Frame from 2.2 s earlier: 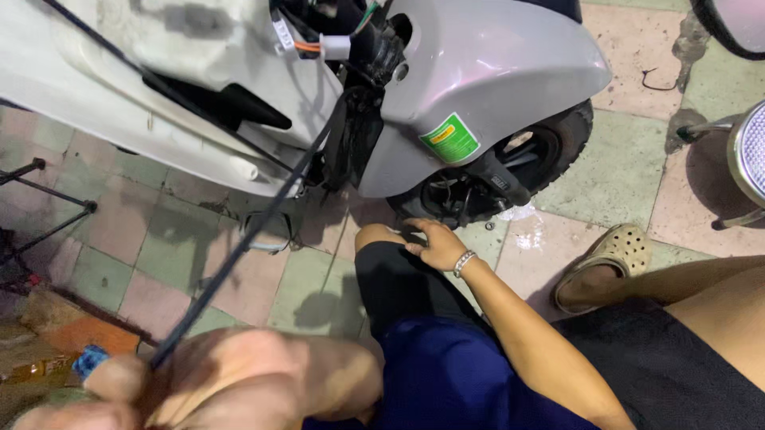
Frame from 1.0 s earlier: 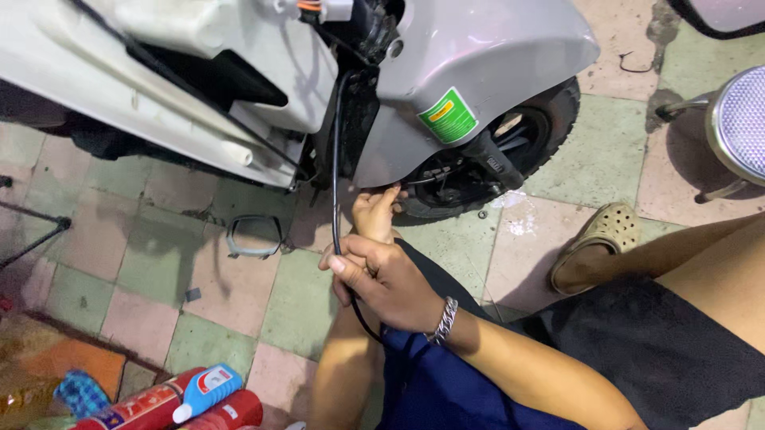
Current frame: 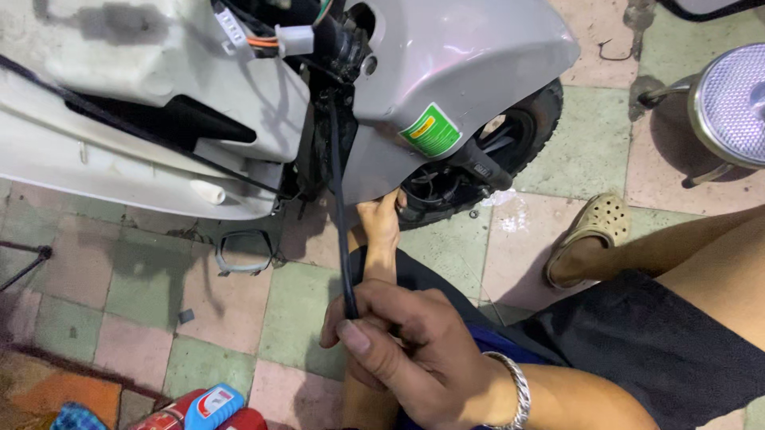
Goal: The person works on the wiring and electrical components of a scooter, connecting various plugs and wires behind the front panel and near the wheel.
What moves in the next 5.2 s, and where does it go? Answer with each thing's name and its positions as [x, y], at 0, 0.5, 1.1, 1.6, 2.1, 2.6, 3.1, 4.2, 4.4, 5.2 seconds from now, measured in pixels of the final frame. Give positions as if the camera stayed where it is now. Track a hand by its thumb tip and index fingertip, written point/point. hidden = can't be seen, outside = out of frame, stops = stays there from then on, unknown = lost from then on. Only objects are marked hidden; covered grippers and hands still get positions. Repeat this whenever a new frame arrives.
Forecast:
thin black cable: [344, 263] [325, 252] [297, 235] [267, 239] [301, 219] [321, 245] [328, 169] [314, 156] [315, 145] [299, 146]
left hand: [397, 184]/[395, 186] [336, 142]/[331, 125] [290, 137]/[278, 109] [267, 184]/[230, 146] [301, 136]/[284, 108] [320, 165]/[309, 144] [329, 203]/[335, 156] [320, 159]/[332, 152] [318, 155]/[332, 145] [307, 163]/[319, 155]
right hand: [353, 331]/[339, 341] [354, 316]/[363, 335] [418, 176]/[411, 171] [404, 168]/[381, 159] [396, 165]/[373, 158] [370, 133]/[344, 126] [366, 122]/[342, 116] [379, 149]/[361, 138] [413, 176]/[395, 158] [438, 174]/[428, 170]

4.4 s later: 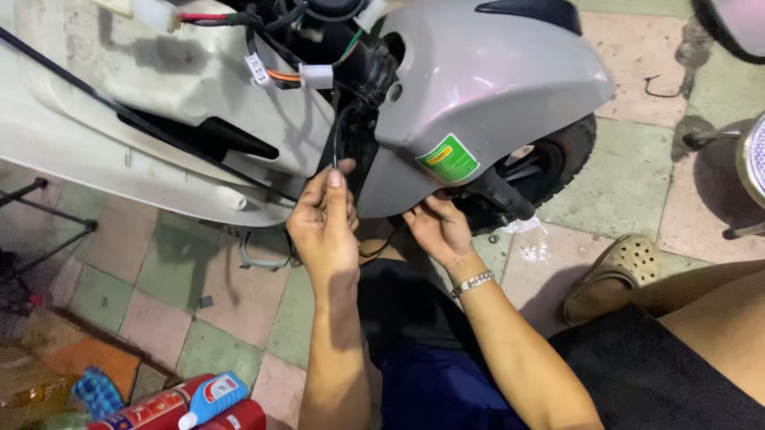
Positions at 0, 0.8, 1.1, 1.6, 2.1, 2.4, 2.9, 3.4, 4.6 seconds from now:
thin black cable: [336, 161] [322, 160] [327, 157] [323, 161] [448, 234] [463, 224] [452, 216] [452, 220] [451, 208]
left hand: [335, 174]/[350, 164] [324, 180]/[337, 172] [328, 179]/[339, 173] [325, 180]/[335, 173] [436, 249]/[430, 234] [459, 218]/[453, 215] [438, 210]/[436, 205] [433, 211]/[437, 205] [436, 199]/[440, 196]
right hand: [429, 199]/[414, 179] [456, 197]/[447, 193] [465, 202]/[449, 198] [485, 216]/[479, 210] [480, 231]/[475, 227] [481, 226]/[486, 214] [470, 229]/[465, 209] [482, 211]/[477, 221] [454, 233]/[471, 198]

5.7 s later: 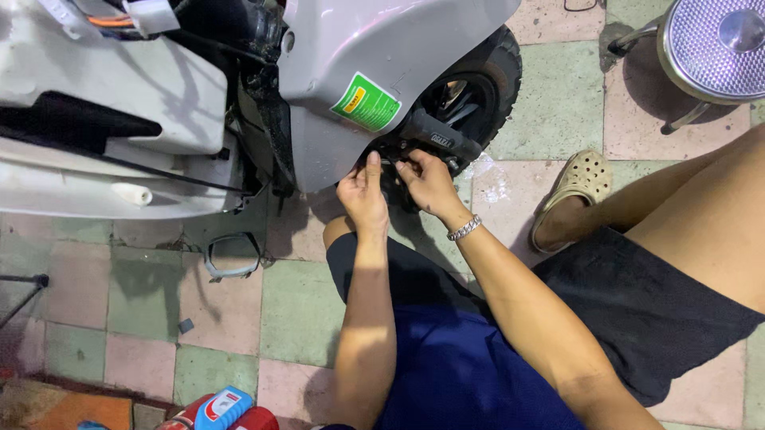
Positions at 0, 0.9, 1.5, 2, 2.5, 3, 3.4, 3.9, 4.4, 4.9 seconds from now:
thin black cable: [390, 160] [365, 193] [370, 198] [59, 39] outside outside [252, 193] hidden outside outside
left hand: [376, 161]/[378, 156] [258, 112]/[256, 120] [278, 156]/[300, 168] [115, 81]/[155, 100] [36, 19]/[27, 25] [92, 63]/[106, 79] [252, 164]/[307, 239] unknown
right hand: [399, 166]/[405, 166] [393, 190]/[398, 168] [477, 142]/[449, 155] outside outside outside [318, 9]/[237, 28] unknown

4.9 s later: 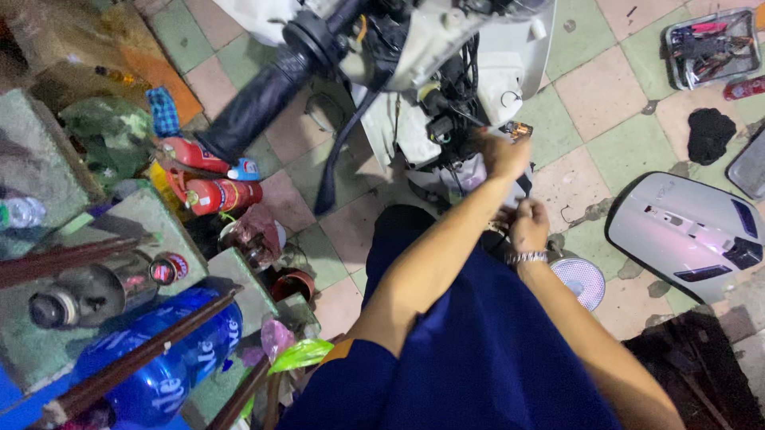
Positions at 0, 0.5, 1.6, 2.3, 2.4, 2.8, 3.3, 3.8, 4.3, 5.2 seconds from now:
thin black cable: [496, 221] [453, 221] [452, 285] [451, 256] [442, 253] [415, 208] [437, 228] [415, 228] [427, 225] [451, 213]
left hand: [528, 137]/[474, 126] [467, 172]/[459, 155] [442, 178]/[442, 185] [463, 183]/[444, 159] [471, 183]/[457, 159] [497, 177]/[478, 144] [425, 139]/[416, 132] [433, 126]/[425, 130] [432, 128]/[422, 131] [448, 217]/[447, 215]
right hand: [529, 199]/[519, 196] [468, 241]/[462, 248] [495, 267]/[492, 259] [473, 206]/[468, 208] [463, 203]/[460, 205] [437, 188]/[432, 182] [453, 191]/[448, 181] [448, 191]/[440, 182] [446, 181]/[442, 179] [455, 227]/[449, 221]

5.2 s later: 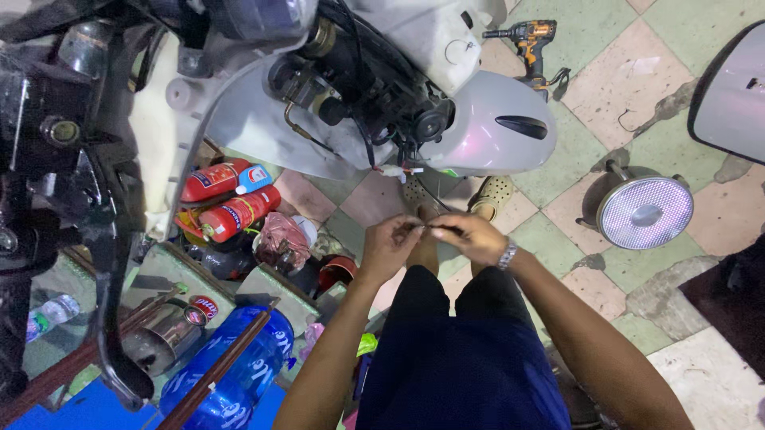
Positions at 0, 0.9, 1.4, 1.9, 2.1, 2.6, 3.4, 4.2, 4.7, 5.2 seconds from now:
thin black cable: [427, 220] [434, 252] [375, 208] [319, 173] [316, 174] [286, 177] [342, 202] [404, 235] [435, 221] [427, 191]
silver handlebar cover with speedometer: outside outside outside outside outside outside outside [200, 13] stops
left hand: [421, 230]/[421, 224] [430, 271]/[428, 267] [285, 189]/[295, 199] [214, 58]/[242, 69] [207, 22]/[242, 32] outside outside unknown
right hand: [435, 235]/[429, 225] [441, 265]/[440, 266] [385, 223]/[382, 222] [342, 217]/[345, 198] [327, 203]/[338, 198] [295, 195]/[312, 203] [338, 189]/[341, 202] [440, 226]/[437, 216] [456, 234]/[450, 231] [435, 196]/[432, 195]

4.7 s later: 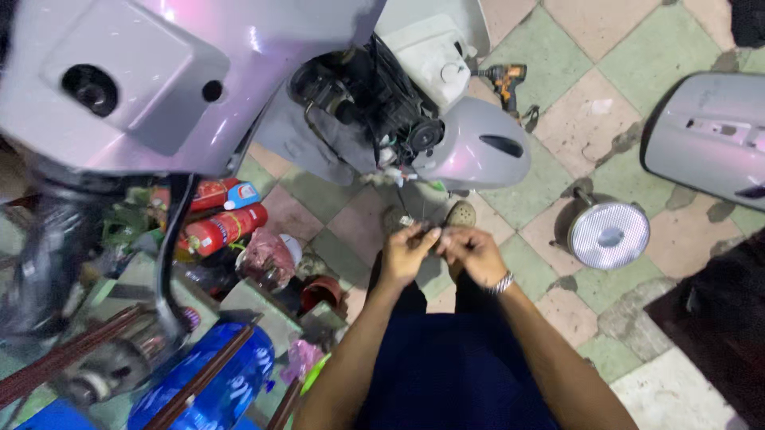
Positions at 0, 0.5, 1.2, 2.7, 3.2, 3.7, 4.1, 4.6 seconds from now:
thin black cable: [428, 227] [418, 207] [433, 231] [399, 212] [398, 209] [402, 214] [409, 230] [417, 235]
left hand: [434, 235]/[431, 226] [415, 175]/[410, 177] [413, 182]/[411, 187] [389, 199]/[389, 197] [376, 185]/[375, 183] [376, 190]/[377, 189] [376, 193]/[373, 189] [431, 237]/[430, 242]
right hand: [446, 240]/[441, 238] [424, 213]/[421, 212] [432, 183]/[430, 180] [411, 168]/[408, 161] [406, 163]/[408, 158] [413, 173]/[413, 156] [429, 184]/[428, 175] [440, 254]/[439, 244]

